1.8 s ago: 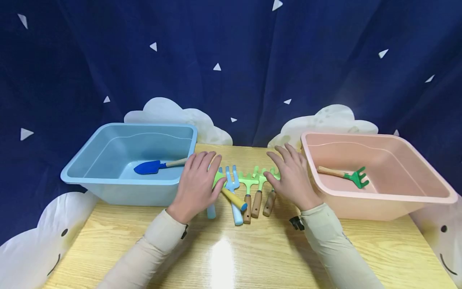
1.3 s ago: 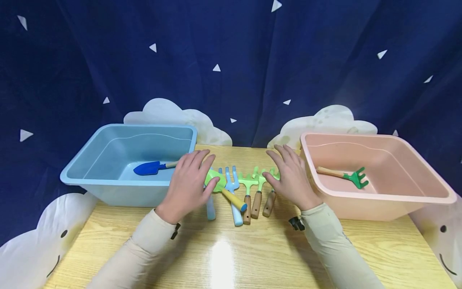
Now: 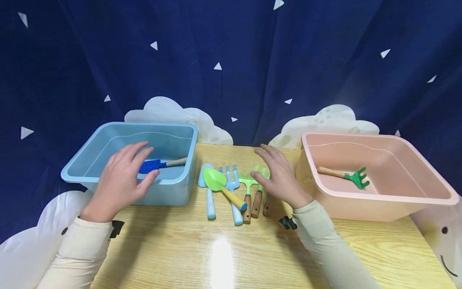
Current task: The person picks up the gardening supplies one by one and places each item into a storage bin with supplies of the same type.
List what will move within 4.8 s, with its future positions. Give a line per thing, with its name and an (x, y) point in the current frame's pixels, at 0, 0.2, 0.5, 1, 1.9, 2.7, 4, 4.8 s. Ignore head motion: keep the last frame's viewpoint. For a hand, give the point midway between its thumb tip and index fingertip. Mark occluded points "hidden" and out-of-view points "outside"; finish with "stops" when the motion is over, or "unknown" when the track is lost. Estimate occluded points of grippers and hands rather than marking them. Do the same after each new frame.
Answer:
left hand: (157, 160) (149, 163) (139, 169) (138, 178) stops
right hand: (255, 161) (249, 162) (236, 163) (218, 165) (218, 169) (234, 164) (242, 167) (237, 174)

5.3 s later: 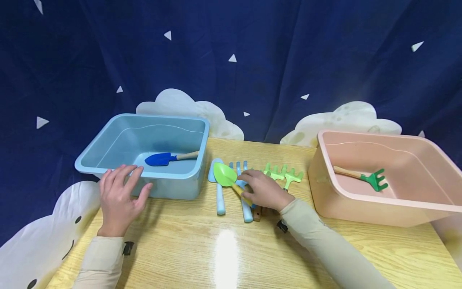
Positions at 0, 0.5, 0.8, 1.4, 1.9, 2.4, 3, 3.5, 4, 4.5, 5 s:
green trowel with yellow handle: (234, 185) (235, 186) (235, 185) (234, 186) (235, 188) (236, 188) (236, 188) (235, 191) (235, 192) (235, 189) (237, 176)
right hand: (241, 186) (239, 191) (240, 193) (243, 193) (246, 192) (245, 193) (247, 194) (248, 195) (248, 196) (247, 194) (250, 185)

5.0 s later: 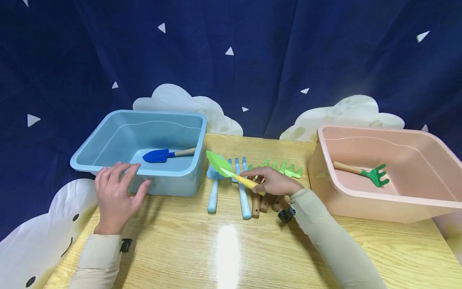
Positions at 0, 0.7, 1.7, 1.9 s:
green trowel with yellow handle: (233, 174) (236, 163) (231, 132) (229, 127)
right hand: (248, 182) (250, 173) (246, 144) (244, 139)

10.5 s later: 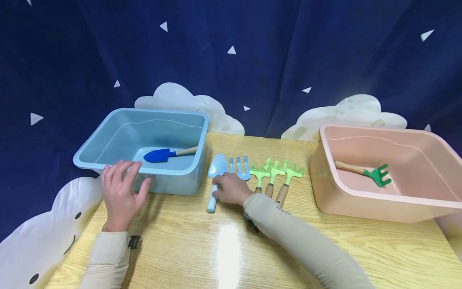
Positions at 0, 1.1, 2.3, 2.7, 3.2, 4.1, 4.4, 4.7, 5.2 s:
light blue trowel: (215, 183) (219, 182) (227, 187) (227, 187) (227, 188) (226, 189) (226, 188) (226, 188) (230, 184)
right hand: (216, 188) (221, 189) (235, 193) (236, 193) (238, 194) (238, 195) (238, 195) (239, 194) (243, 190)

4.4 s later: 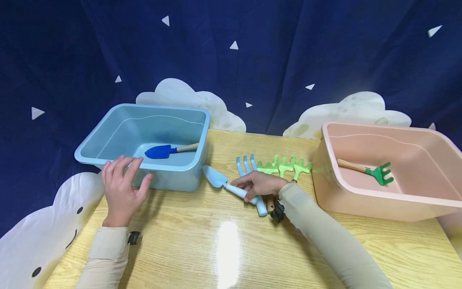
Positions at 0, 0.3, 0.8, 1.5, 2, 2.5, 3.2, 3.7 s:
light blue trowel: (227, 185) (227, 185) (231, 181) (238, 163) (235, 142) (227, 136) (209, 130) (189, 122)
right hand: (239, 192) (240, 191) (244, 187) (248, 170) (247, 153) (241, 147) (224, 139) (207, 132)

